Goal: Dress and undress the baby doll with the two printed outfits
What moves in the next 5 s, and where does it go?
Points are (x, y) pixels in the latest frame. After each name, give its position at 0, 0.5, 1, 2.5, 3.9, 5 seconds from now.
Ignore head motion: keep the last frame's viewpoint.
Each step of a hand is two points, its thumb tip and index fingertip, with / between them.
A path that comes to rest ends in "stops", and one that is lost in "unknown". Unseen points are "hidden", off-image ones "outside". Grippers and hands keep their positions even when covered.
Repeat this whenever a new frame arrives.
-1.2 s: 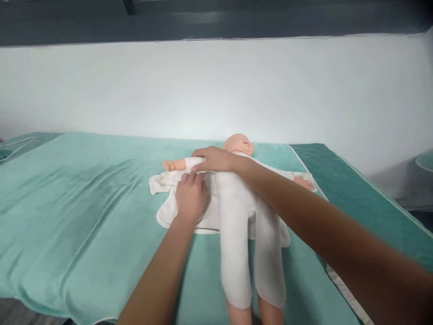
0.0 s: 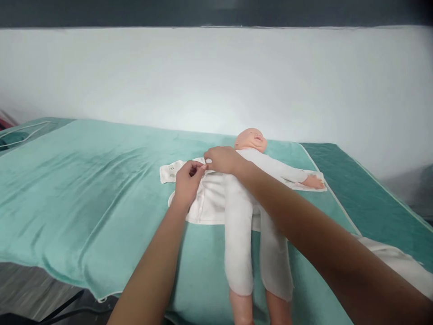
baby doll with white cloth body: (252, 191) (255, 191) (250, 186) (236, 193) (234, 195) (228, 186)
printed long-sleeved baby shirt: (216, 199) (219, 198) (218, 196) (243, 190) (223, 185) (268, 197)
left hand: (202, 166)/(202, 169) (200, 168)/(192, 167) (203, 164)/(203, 164) (241, 165)/(243, 158) (160, 182)/(161, 170) (271, 163)/(279, 158)
right hand: (203, 165)/(207, 164) (274, 160)/(272, 160) (275, 166)/(274, 167) (257, 173)/(256, 162) (258, 177)/(257, 165) (270, 175)/(271, 177)

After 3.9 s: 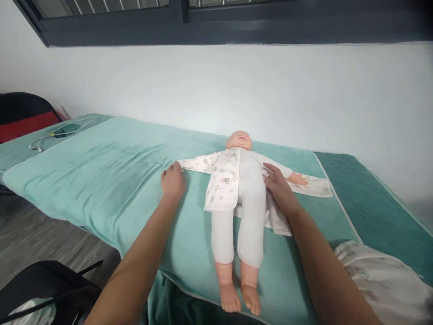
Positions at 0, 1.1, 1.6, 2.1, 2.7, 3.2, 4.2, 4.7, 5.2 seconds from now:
baby doll with white cloth body: (239, 190) (235, 182) (230, 182) (230, 183) (237, 188) stops
printed long-sleeved baby shirt: (230, 181) (260, 194) hidden hidden (239, 178) stops
left hand: (177, 172)/(178, 163) (276, 165)/(284, 161) (267, 163)/(274, 162) (268, 166)/(270, 159) (235, 148)/(241, 147) (204, 210)/(206, 195) (195, 202)/(198, 198) (177, 175)/(178, 164) (176, 173)/(176, 164)
right hand: (262, 175)/(263, 165) (273, 175)/(274, 177) unknown

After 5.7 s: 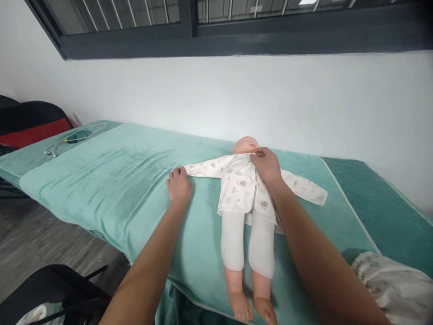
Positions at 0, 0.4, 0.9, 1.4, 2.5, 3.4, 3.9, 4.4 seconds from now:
baby doll with white cloth body: (248, 194) (248, 194) (253, 189) (257, 179) (263, 188) stops
printed long-sleeved baby shirt: (248, 185) (249, 184) (251, 180) (256, 169) (257, 173) (265, 178) (269, 188) (211, 221)
left hand: (183, 179)/(184, 168) (212, 181)/(214, 178) (231, 172)/(229, 168) (236, 163)/(234, 160) (228, 174)/(225, 165) (224, 177)/(225, 182) (205, 184)/(200, 175) (217, 192)/(225, 186)
right hand: (254, 158)/(253, 154) (284, 183)/(285, 193) (277, 176)/(274, 170) (276, 168)/(273, 161) unknown

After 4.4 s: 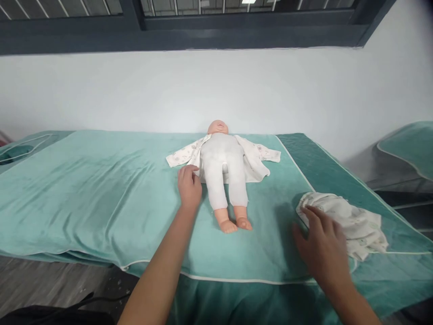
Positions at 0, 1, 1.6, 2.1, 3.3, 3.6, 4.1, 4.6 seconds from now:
printed baby pants: (345, 224) (223, 215) (215, 212) (223, 207) (228, 209) (226, 207) (239, 208) (240, 224)
left hand: (193, 178)/(199, 171) (200, 193)/(195, 167) (207, 197)/(194, 165) (221, 202)/(220, 187) (229, 195)/(236, 190) (222, 187)/(228, 177) (232, 191)/(240, 184) (244, 212)/(244, 208)
right hand: (294, 224)/(299, 209) (209, 173)/(198, 167) (203, 163)/(208, 169) (207, 159)/(209, 169) (226, 165)/(222, 165) (232, 172)/(220, 171) (239, 166)/(225, 163) (249, 216)/(242, 208)

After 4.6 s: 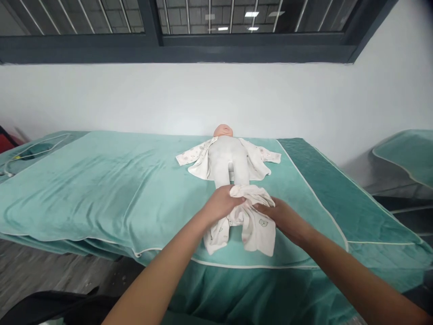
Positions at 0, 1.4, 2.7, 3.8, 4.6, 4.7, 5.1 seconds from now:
printed baby pants: (244, 217) (236, 192) (230, 199) (226, 194) (234, 195) (235, 197) (247, 210)
left hand: (248, 200)/(249, 198) (238, 170)/(239, 162) (226, 171)/(225, 165) (220, 164)/(221, 166) (232, 175)/(228, 172) (236, 176)/(232, 174) (254, 195)/(248, 193)
right hand: (252, 203)/(246, 200) (254, 171)/(249, 169) (223, 163)/(226, 164) (223, 176)/(218, 173) (227, 174)/(220, 174) (229, 181)/(224, 179) (241, 190)/(237, 190)

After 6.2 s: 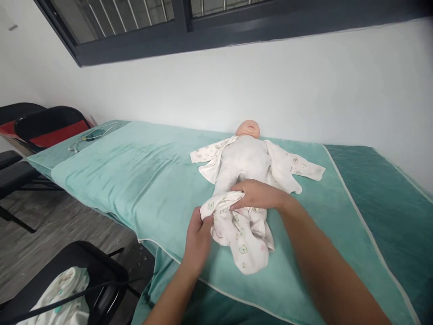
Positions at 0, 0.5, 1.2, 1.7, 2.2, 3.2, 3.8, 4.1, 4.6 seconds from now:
printed baby pants: (240, 227) (234, 207) (235, 203) (240, 202) stops
left hand: (213, 212)/(214, 213) (217, 177)/(219, 178) (219, 167)/(221, 165) (215, 164)/(218, 167) (219, 152)/(219, 148) (193, 157)/(192, 160) (220, 175)/(224, 170) (219, 168)/(222, 175) (221, 173)/(218, 174)
right hand: (229, 209)/(237, 206) (232, 191)/(233, 193) (230, 177)/(234, 182) (259, 159)/(261, 165) (266, 158)/(267, 158) (275, 180)/(284, 183) (243, 185)/(247, 184) (245, 183)/(250, 182) (255, 169)/(260, 167)

